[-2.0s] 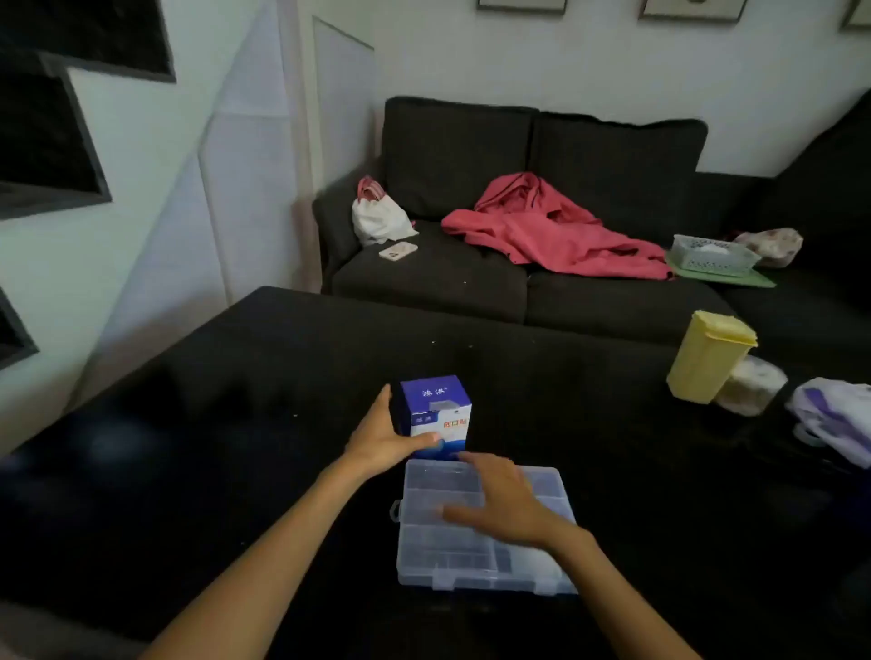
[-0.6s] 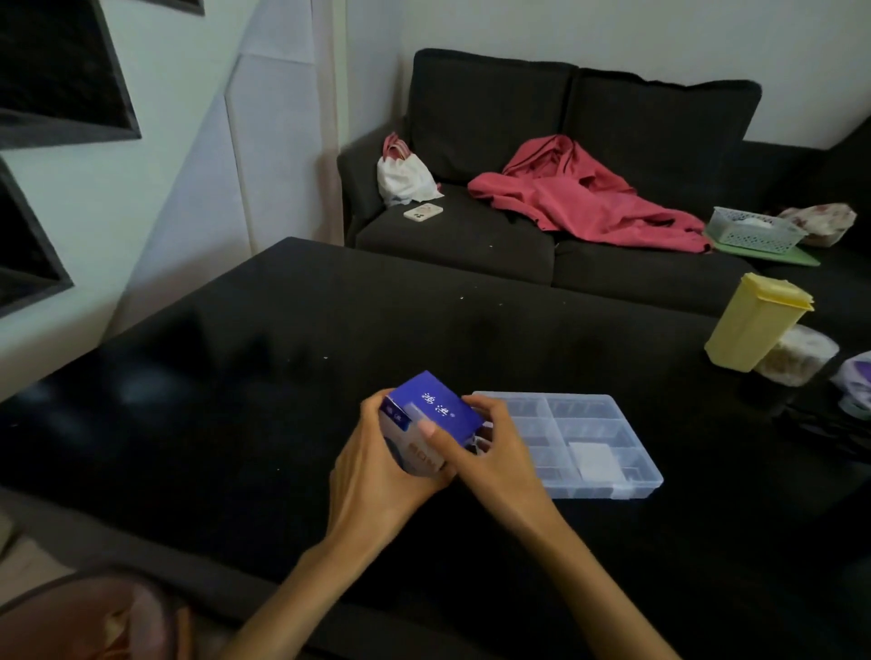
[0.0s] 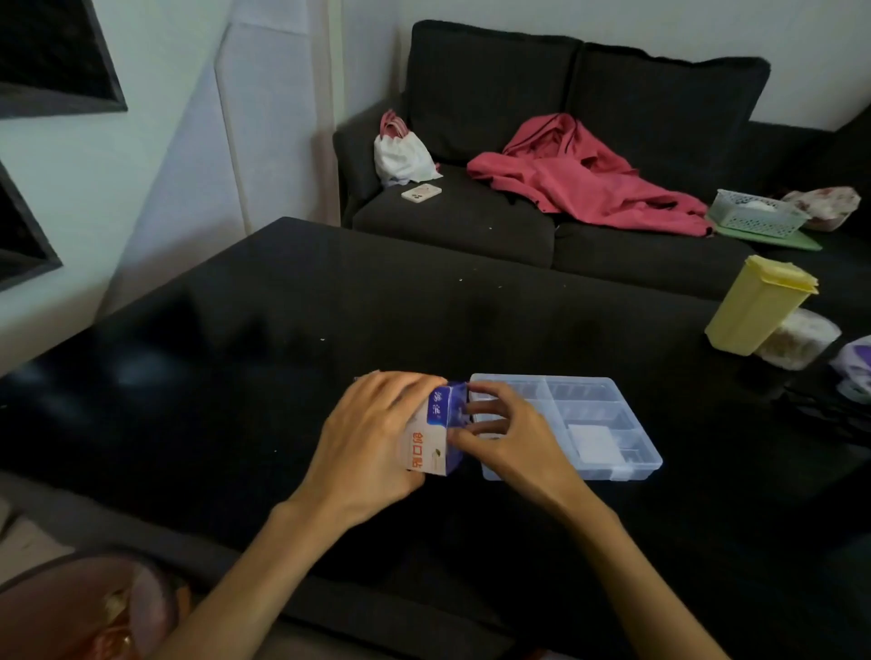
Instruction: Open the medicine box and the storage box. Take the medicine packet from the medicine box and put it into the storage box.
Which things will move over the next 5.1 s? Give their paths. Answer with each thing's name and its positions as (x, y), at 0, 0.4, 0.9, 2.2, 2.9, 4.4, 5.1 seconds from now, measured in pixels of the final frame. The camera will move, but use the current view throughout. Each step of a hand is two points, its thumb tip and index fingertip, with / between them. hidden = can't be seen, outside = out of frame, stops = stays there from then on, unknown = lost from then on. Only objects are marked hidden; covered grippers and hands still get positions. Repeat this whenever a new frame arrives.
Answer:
blue and white medicine box: (433, 429) (434, 431) (427, 414) (412, 376) stops
clear plastic storage box: (565, 426) (565, 426) (565, 426) (565, 426) (564, 425) (552, 426) (540, 423)
left hand: (451, 470)/(438, 375) (451, 474)/(439, 374) (452, 446)/(376, 370) (361, 348)/(342, 342) (539, 464)/(545, 420) (509, 445)/(475, 396) (474, 447)/(465, 402)
right hand: (443, 429)/(463, 381) (440, 429)/(474, 376) (489, 379)/(493, 374) (521, 362)/(517, 357) (619, 454)/(598, 477) (605, 434)/(587, 443) (576, 379)/(564, 379)

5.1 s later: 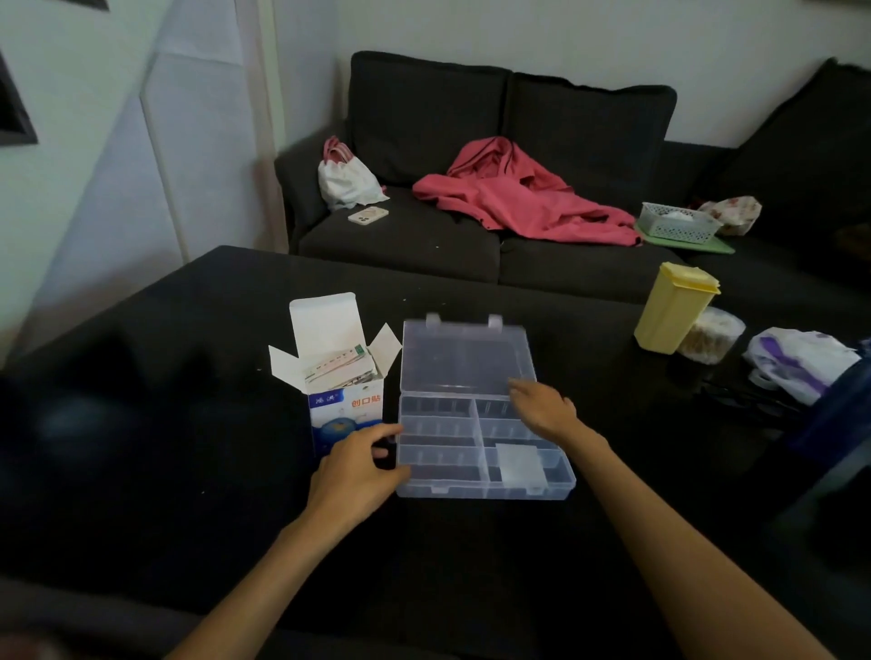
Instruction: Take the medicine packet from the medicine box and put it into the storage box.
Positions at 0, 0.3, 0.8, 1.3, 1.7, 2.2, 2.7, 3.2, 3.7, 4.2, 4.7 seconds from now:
clear plastic storage box: (479, 435) (475, 434) (498, 462) stops
white medicine packet: hidden hidden hidden hidden hidden (340, 368) (433, 366) (494, 401) (475, 390) (462, 435) (458, 445)
white medicine packet: hidden hidden hidden hidden hidden hidden hidden hidden (439, 426) (408, 391) (405, 396)
left hand: (411, 466)/(403, 421) (408, 457)/(402, 422) (294, 376)/(297, 375) (302, 380)/(305, 372) (299, 383)/(304, 371) (289, 361)/(265, 374) (412, 435)/(403, 435) (450, 452)/(432, 435) (426, 416)/(436, 399) (398, 386)/(398, 361) (393, 389)/(395, 363)
right hand: (511, 389)/(502, 390) (506, 417)/(511, 389) (374, 336)/(368, 329) (357, 377)/(363, 358) (362, 382)/(359, 361) (355, 372)/(349, 364) (444, 377)/(439, 353) (499, 418)/(495, 415) (485, 406)/(475, 408) (467, 414)/(467, 412) (457, 436)/(454, 433)

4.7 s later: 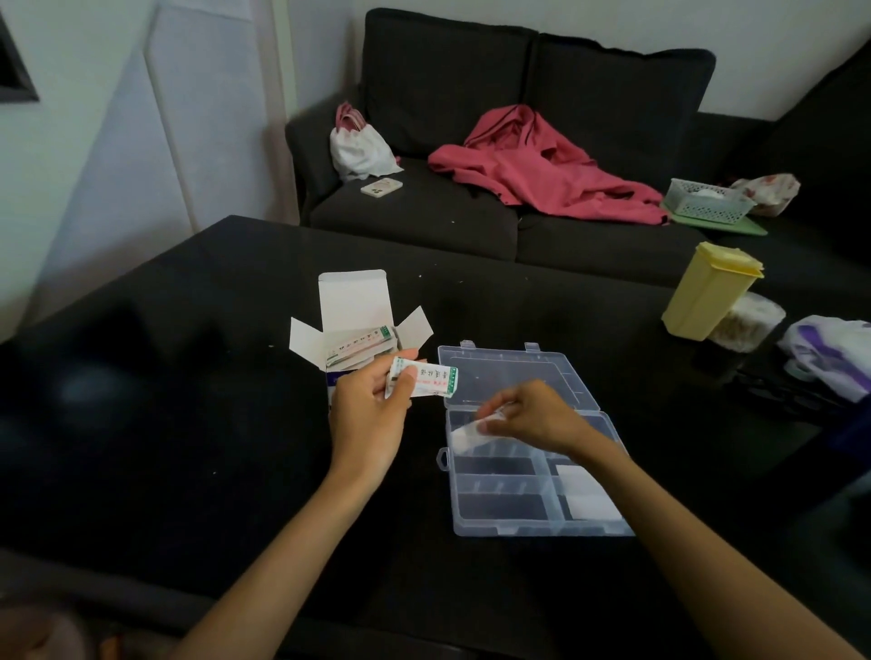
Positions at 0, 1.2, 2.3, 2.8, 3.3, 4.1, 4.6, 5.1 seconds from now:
white medicine packet: (479, 433) (473, 476) (473, 476) (473, 476) hidden hidden hidden hidden
white medicine packet: (426, 380) (447, 400) (479, 402) (489, 374) (471, 466) (469, 468) (477, 473) (477, 473)
white medicine packet: hidden hidden hidden (466, 414) (410, 412) (430, 418) (444, 413) (491, 448)
left hand: (413, 372)/(415, 345) (430, 394)/(431, 376) (465, 416)/(466, 392) (454, 406)/(453, 402) (398, 401)/(393, 386) (420, 403)/(412, 394) (430, 400)/(422, 395) (407, 388)/(409, 376)
right hand: (478, 423)/(474, 419) (496, 418)/(481, 417) (485, 395)/(487, 397) (501, 382)/(499, 369) (490, 446)/(466, 452) (474, 453)/(475, 447) (479, 386)/(479, 383) (498, 434)/(495, 427)

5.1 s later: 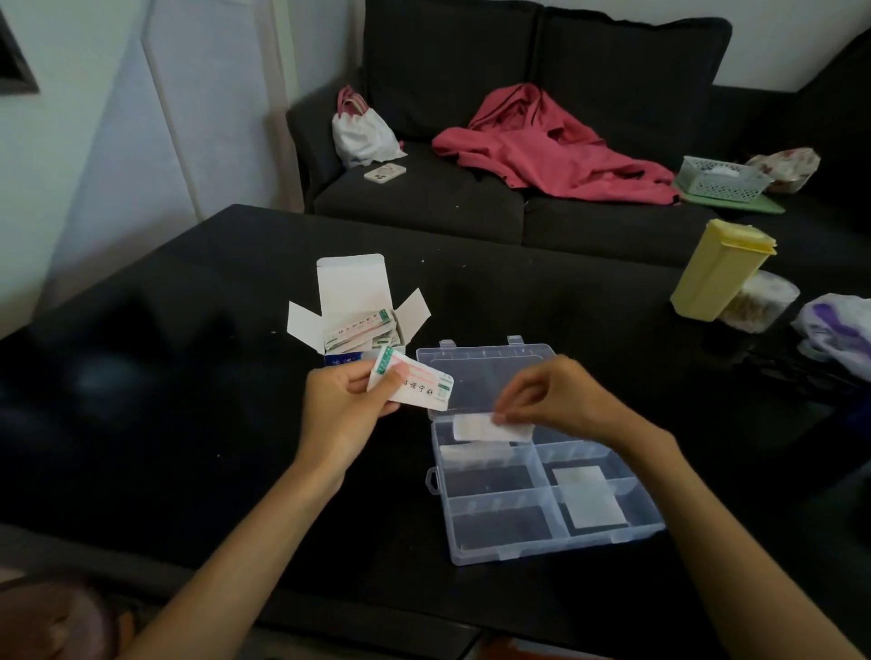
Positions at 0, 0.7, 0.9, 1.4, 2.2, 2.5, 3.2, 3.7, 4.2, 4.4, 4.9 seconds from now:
blue and white medicine box: (361, 348) (361, 348) (361, 348) (361, 348) (361, 348) (361, 348) (361, 348) (361, 348) (369, 367) (370, 368) (369, 357)
white medicine packet: (490, 429) (468, 450) (475, 451) (475, 451) hidden hidden hidden hidden hidden hidden hidden
white medicine packet: (412, 385) (418, 393) (426, 395) (475, 414) (477, 444) (475, 452) hidden hidden hidden hidden hidden
white medicine packet: (419, 373) (424, 380) (432, 382) (486, 398) (519, 398) (505, 421) (479, 434) stops
white medicine packet: hidden hidden hidden hidden hidden hidden hidden hidden (359, 333) (357, 335) (407, 286)
left hand: (406, 369)/(406, 357) (414, 375)/(412, 364) (415, 380)/(412, 369) (454, 412)/(470, 397) (467, 423)/(484, 416) (463, 412)/(471, 398) (473, 441)/(466, 418) (316, 308)/(277, 272) (325, 341)/(318, 332) (326, 340)/(318, 331) (314, 291)/(316, 295)
right hand: (498, 415)/(496, 408) (474, 433)/(471, 432) (473, 408)/(468, 380) (502, 401)/(489, 384) (536, 376)/(541, 380) (516, 399)/(520, 399) (501, 418)/(499, 416) (421, 299)/(410, 287) (377, 335)/(362, 315) (361, 323)/(367, 309) (427, 300)/(407, 297)

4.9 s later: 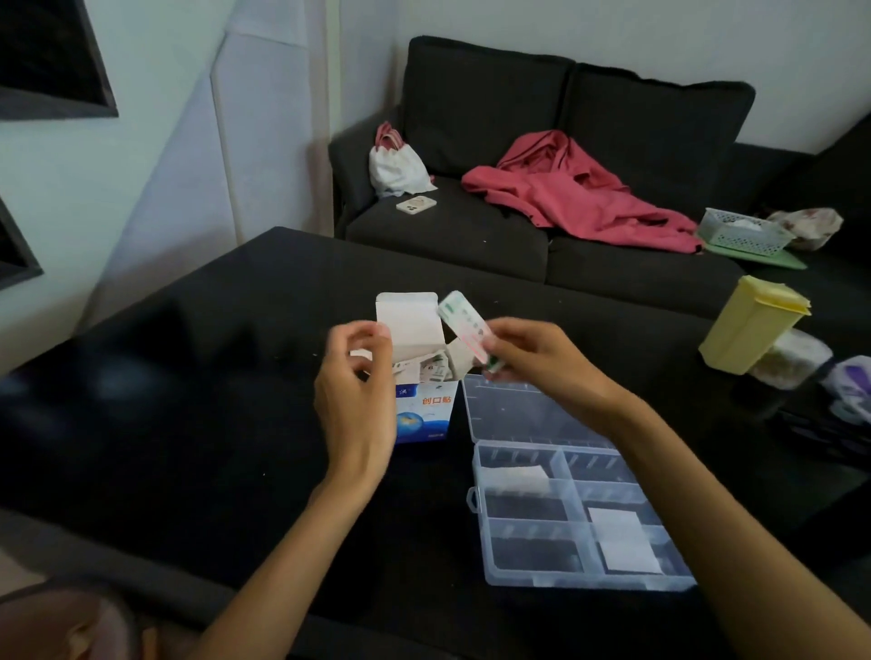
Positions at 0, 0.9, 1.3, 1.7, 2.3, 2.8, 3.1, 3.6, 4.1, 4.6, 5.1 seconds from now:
white medicine packet: (468, 327) (533, 409) (510, 470) (524, 478) (524, 478) (524, 478) (524, 478) hidden hidden hidden hidden
white medicine packet: hidden (512, 433) (473, 423) (503, 434) (527, 418) (557, 392) (525, 454) (522, 478) (525, 477) hidden hidden
white medicine packet: hidden hidden hidden hidden (518, 441) (505, 435) (462, 430) (472, 434) (504, 417) (520, 469) (519, 478)
white medicine packet: hidden hidden hidden hidden hidden (508, 463) (464, 463) (476, 464) (501, 441) (467, 417) (520, 441)
left hand: (384, 326)/(382, 328) (487, 430)/(493, 408) (453, 417)/(452, 390) (483, 429)/(483, 416) (509, 436)/(508, 413) (494, 429)/(490, 421) (460, 431)/(446, 413) (467, 430)/(460, 421) (489, 425)/(485, 414) (452, 408)/(451, 390) (511, 425)/(515, 420)
right hand: (484, 340)/(464, 335) (557, 420)/(550, 415) (521, 459)/(520, 458) (515, 431)/(516, 427) (531, 422)/(527, 426) (570, 395)/(566, 389) (542, 452)/(537, 443) (553, 460)/(516, 462) (511, 414)/(506, 410) (545, 457)/(528, 450) (534, 429)/(530, 427)

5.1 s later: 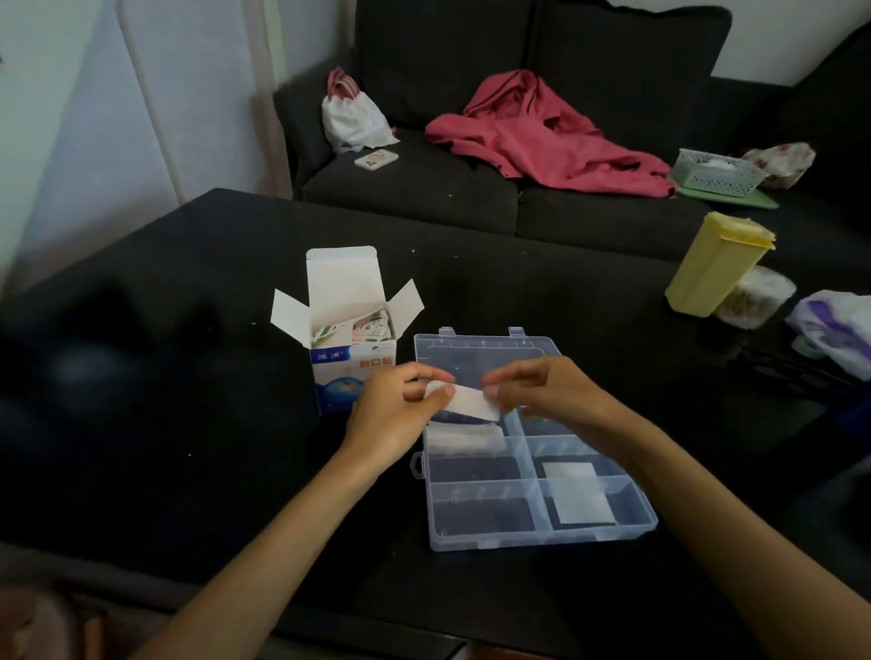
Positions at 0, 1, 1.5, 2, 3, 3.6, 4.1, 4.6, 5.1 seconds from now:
white medicine packet: (463, 400) (467, 438) (469, 439) (461, 437) stops
bunch of white and green medicine packets: hidden hidden hidden hidden (353, 327) (368, 270) (443, 409) (444, 395) (403, 382)
pair of white medicine packets: hidden hidden hidden hidden hidden hidden hidden (461, 389) (481, 378)
left hand: (455, 384)/(458, 378) (452, 406)/(450, 407) (447, 407)/(444, 409) (426, 373)/(420, 352) (333, 356)/(327, 318) (336, 340)/(327, 315) (470, 360)/(461, 412) (447, 381)/(448, 408) (402, 360)/(409, 366)
right hand: (481, 386)/(477, 384) (476, 425)/(472, 416) (480, 426)/(502, 425) (475, 342)/(474, 345) (360, 337)/(358, 306) (377, 277)/(372, 291) (450, 422)/(443, 440) (466, 389)/(455, 388) (493, 378)/(485, 371)

